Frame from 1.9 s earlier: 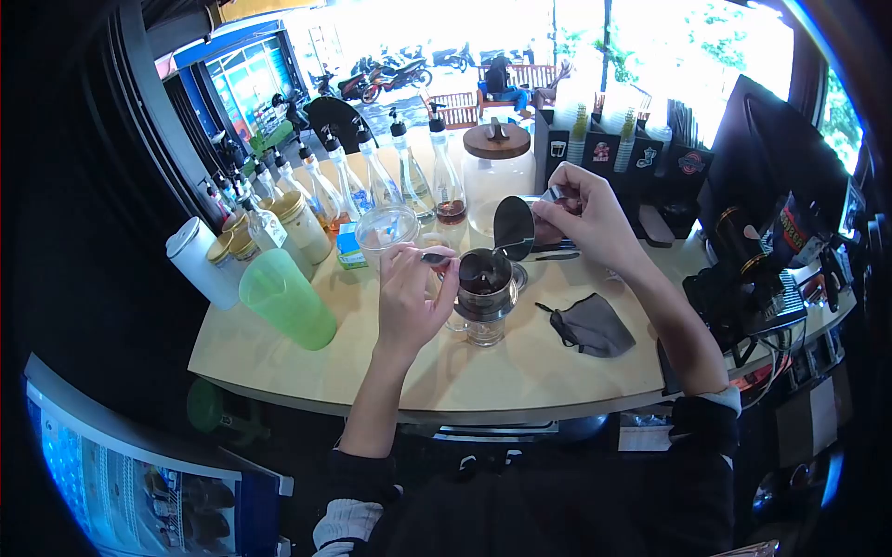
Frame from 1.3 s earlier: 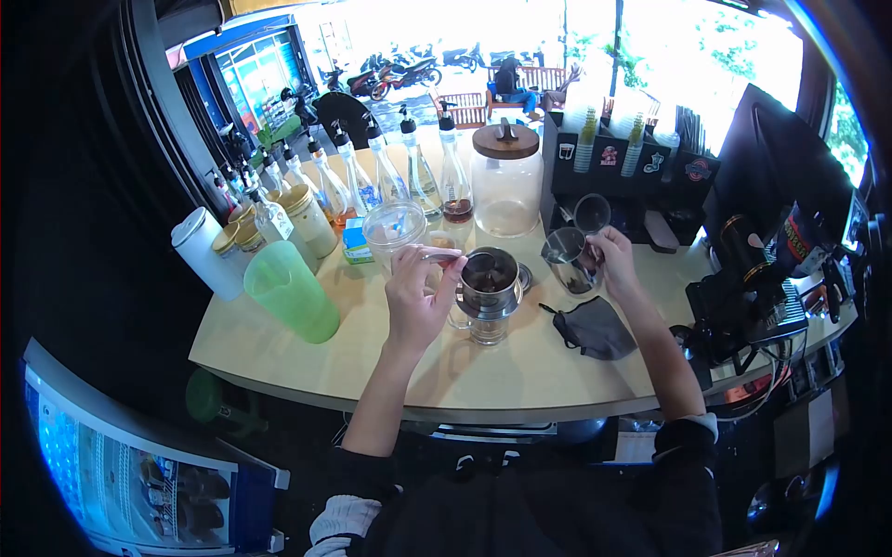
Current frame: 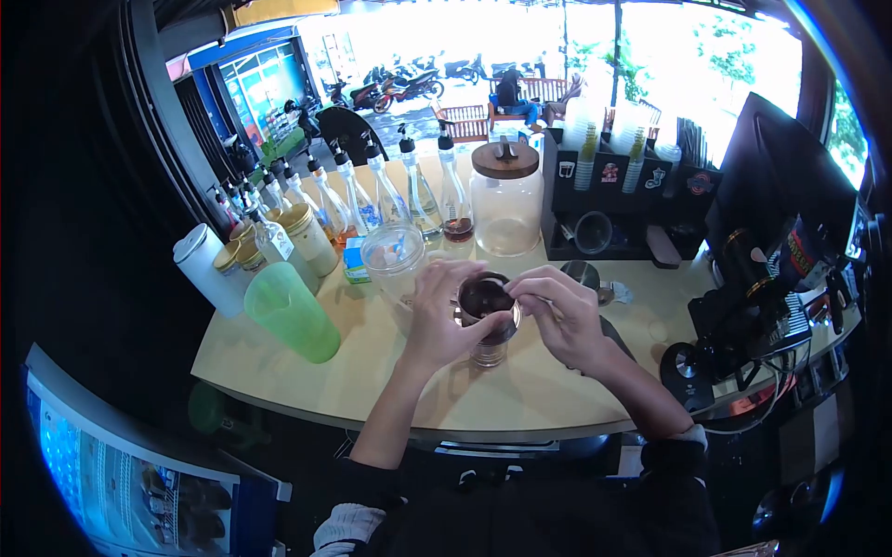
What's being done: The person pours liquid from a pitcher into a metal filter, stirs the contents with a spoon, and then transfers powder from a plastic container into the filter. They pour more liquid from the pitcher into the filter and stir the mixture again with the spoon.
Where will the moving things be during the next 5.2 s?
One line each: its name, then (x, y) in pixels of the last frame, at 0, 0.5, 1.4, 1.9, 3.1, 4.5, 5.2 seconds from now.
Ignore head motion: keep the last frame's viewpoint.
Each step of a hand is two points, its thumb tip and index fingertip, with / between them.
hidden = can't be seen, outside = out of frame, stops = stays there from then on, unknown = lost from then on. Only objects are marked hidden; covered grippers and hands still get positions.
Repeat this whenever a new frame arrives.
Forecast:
metal coffee filter: (486, 304) (485, 304) (484, 304) (485, 303) (484, 300) (493, 283) (491, 285)
left hand: (507, 310)/(489, 272) (505, 322)/(474, 274) (499, 322)/(467, 276) (503, 322)/(469, 281) (493, 325)/(476, 267) (499, 323)/(482, 249) (496, 325)/(481, 253)
right hand: (520, 297)/(512, 285) (509, 295)/(505, 288) (520, 285)/(512, 285) (521, 289)/(513, 286) (539, 253)/(523, 268) (547, 263)/(533, 270) (543, 248)/(528, 259)

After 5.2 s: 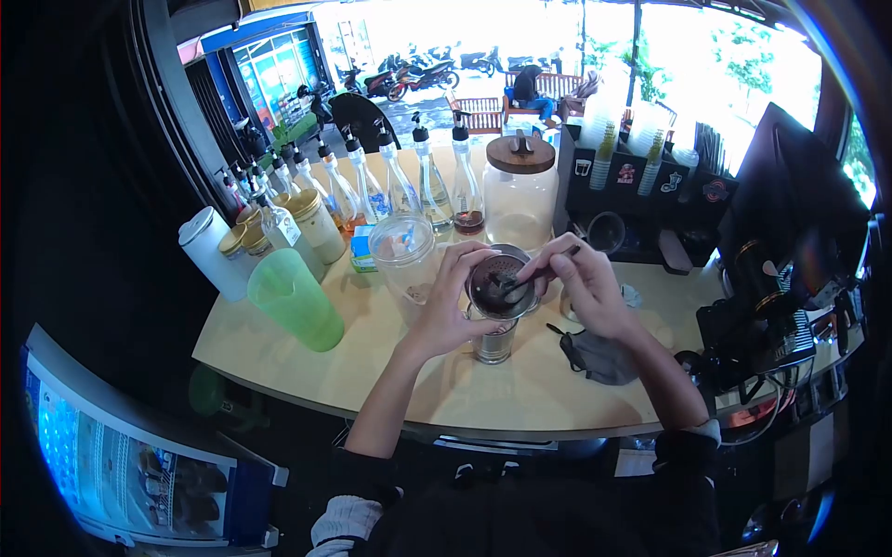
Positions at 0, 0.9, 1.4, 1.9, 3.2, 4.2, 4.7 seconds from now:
stainless steel pitcher: (570, 302) (570, 302) (570, 302) (570, 302) (570, 302) (583, 293) (573, 279)
metal coffee filter: (502, 283) (499, 285) (498, 284) (495, 282) (492, 289) (495, 301) (495, 301)
metal spoon: (528, 281) (527, 290) (528, 279) (525, 275) (540, 317) (538, 341) (538, 341)
left hand: (504, 323)/(493, 249) (504, 320)/(486, 253) (499, 322)/(490, 250) (498, 319)/(488, 247) (511, 306)/(474, 258) (507, 328)/(465, 264) (506, 329)/(464, 266)
right hand: (558, 249)/(542, 259) (542, 278)/(529, 280) (552, 235)/(539, 256) (553, 232)/(535, 252) (550, 343)/(545, 330) (610, 280)/(606, 296) (608, 226)/(613, 249)

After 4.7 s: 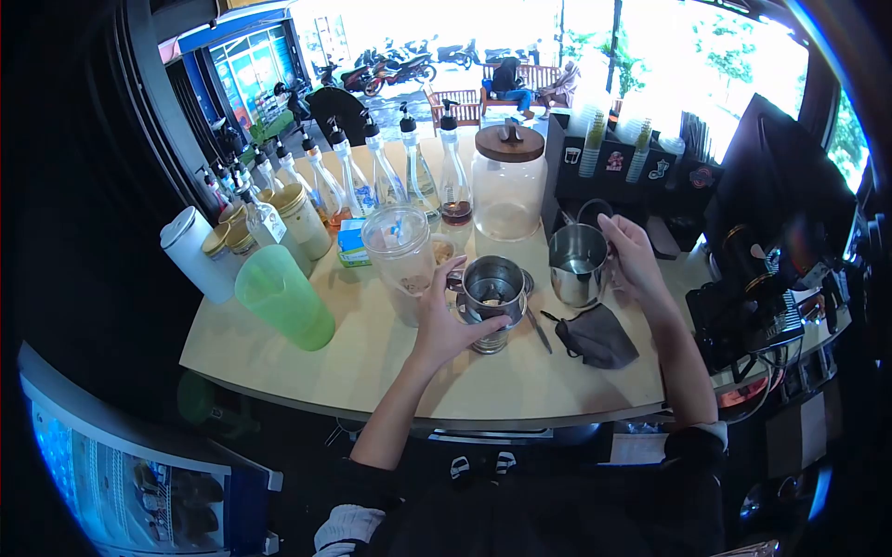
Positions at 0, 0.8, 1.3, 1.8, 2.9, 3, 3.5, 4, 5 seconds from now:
stainless steel pitcher: (578, 263) (525, 241) (520, 236) (521, 228) (520, 242) (525, 243) (542, 235) (527, 225) (552, 225)
right hand: (602, 212)/(608, 234) (527, 197)/(559, 205) (522, 190)/(552, 197) (521, 185)/(551, 191) (517, 192)/(549, 200) (524, 193)/(554, 200) (541, 186)/(571, 194) (521, 181)/(552, 186) (555, 178)/(580, 193)

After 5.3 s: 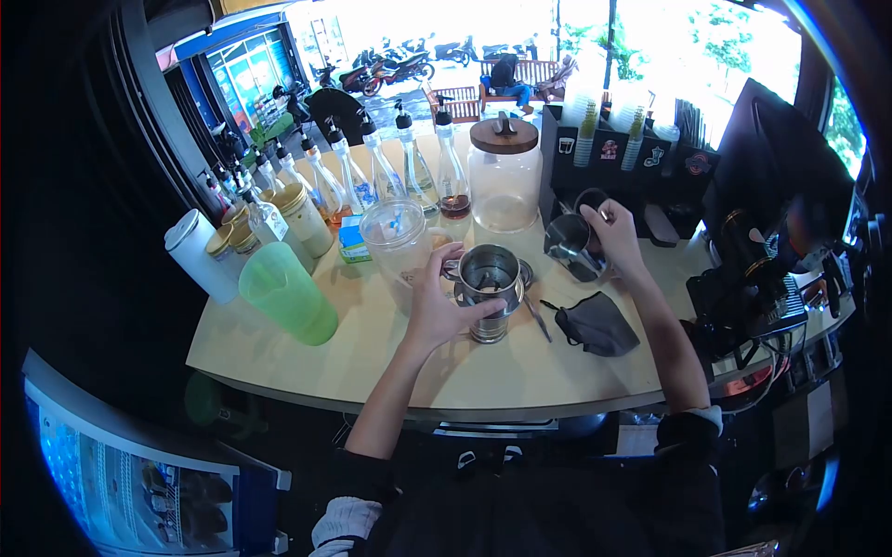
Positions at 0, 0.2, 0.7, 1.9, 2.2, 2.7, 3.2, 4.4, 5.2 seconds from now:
stainless steel pitcher: (573, 245) (578, 261) (577, 267) stops
metal coffee filter: (489, 278) (488, 278) (484, 267) (478, 238) (482, 247) (483, 254) (485, 257) (488, 278) (486, 287)
metal spoon: (537, 316) (537, 316) (537, 316) (537, 316) (532, 307) (529, 302) (529, 302) (528, 298) (536, 324)
left hand: (500, 302)/(459, 243) (502, 296)/(467, 239) (501, 285)/(474, 235) (498, 267)/(465, 202) (500, 274)/(468, 211) (490, 285)/(479, 220) (493, 284)/(478, 223) (505, 296)/(470, 241) (429, 299)/(396, 252)
right hand: (581, 205)/(599, 220) (589, 222)/(602, 238) (598, 235)/(603, 253) (538, 302)/(541, 285) (533, 323)/(531, 307) (533, 324)/(532, 313) (536, 321)/(534, 313) (535, 321)/(533, 313) (408, 232)/(405, 227)

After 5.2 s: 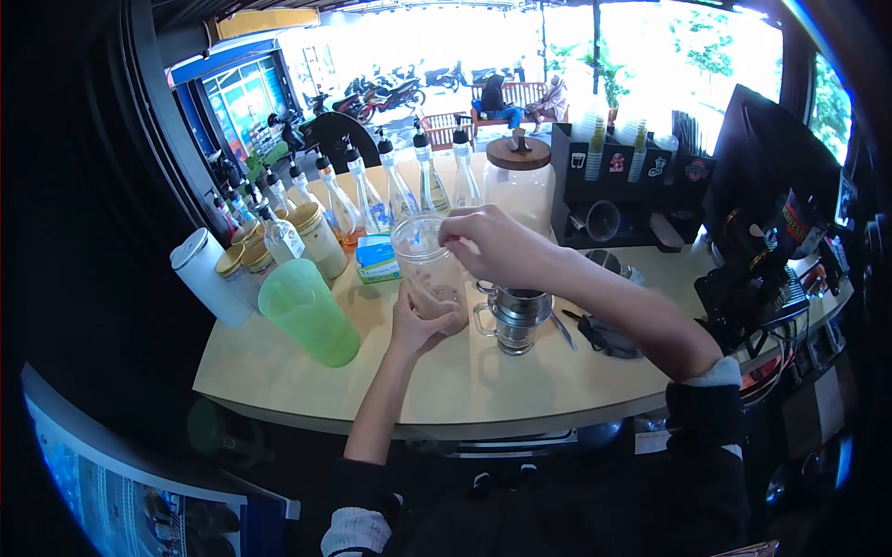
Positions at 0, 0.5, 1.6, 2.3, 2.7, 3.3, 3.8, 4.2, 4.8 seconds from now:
white plastic spoon: hidden hidden (442, 285) (435, 278) (434, 258) (547, 244) (558, 263) (559, 261) (559, 280)
left hand: (458, 313)/(421, 268) (449, 322)/(408, 267) (444, 319)/(401, 267) unknown
right hand: (450, 240)/(446, 237) (439, 298)/(444, 294) (447, 278)/(436, 280) (449, 264)/(442, 266) (454, 255)/(454, 247) (575, 253)/(573, 241) (589, 275)/(584, 265) (589, 273)/(585, 263) (594, 295)/(591, 282)

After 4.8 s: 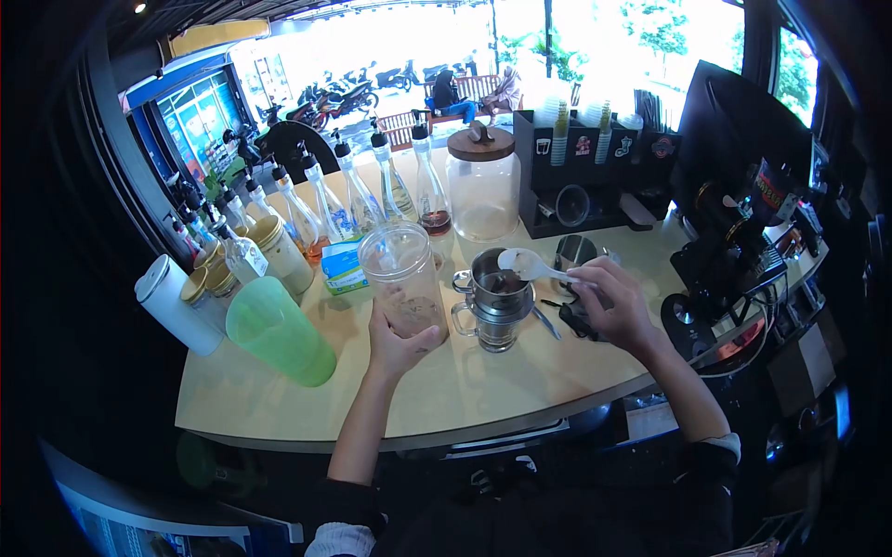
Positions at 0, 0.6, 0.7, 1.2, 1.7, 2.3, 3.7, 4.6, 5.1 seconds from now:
stainless steel pitcher: (574, 256) (574, 256) (574, 256) (574, 256) (574, 256) (574, 256) (545, 216) (541, 218) (538, 221)
white plastic spoon: (539, 270) (526, 272) (517, 251) (393, 247) (372, 249) stops
left hand: (439, 326)/(400, 283) (439, 327)/(400, 284) (440, 328)/(398, 285) (431, 328)/(382, 283) (390, 305)/(339, 281) (504, 302)/(473, 241) unknown
right hand: (578, 282)/(573, 270) (570, 284)/(563, 275) (563, 267)/(556, 256) (442, 245)/(415, 240) (537, 238)/(524, 221) (600, 254)/(597, 260) (552, 191)/(569, 189) (543, 195)/(562, 191) (539, 199)/(559, 192)

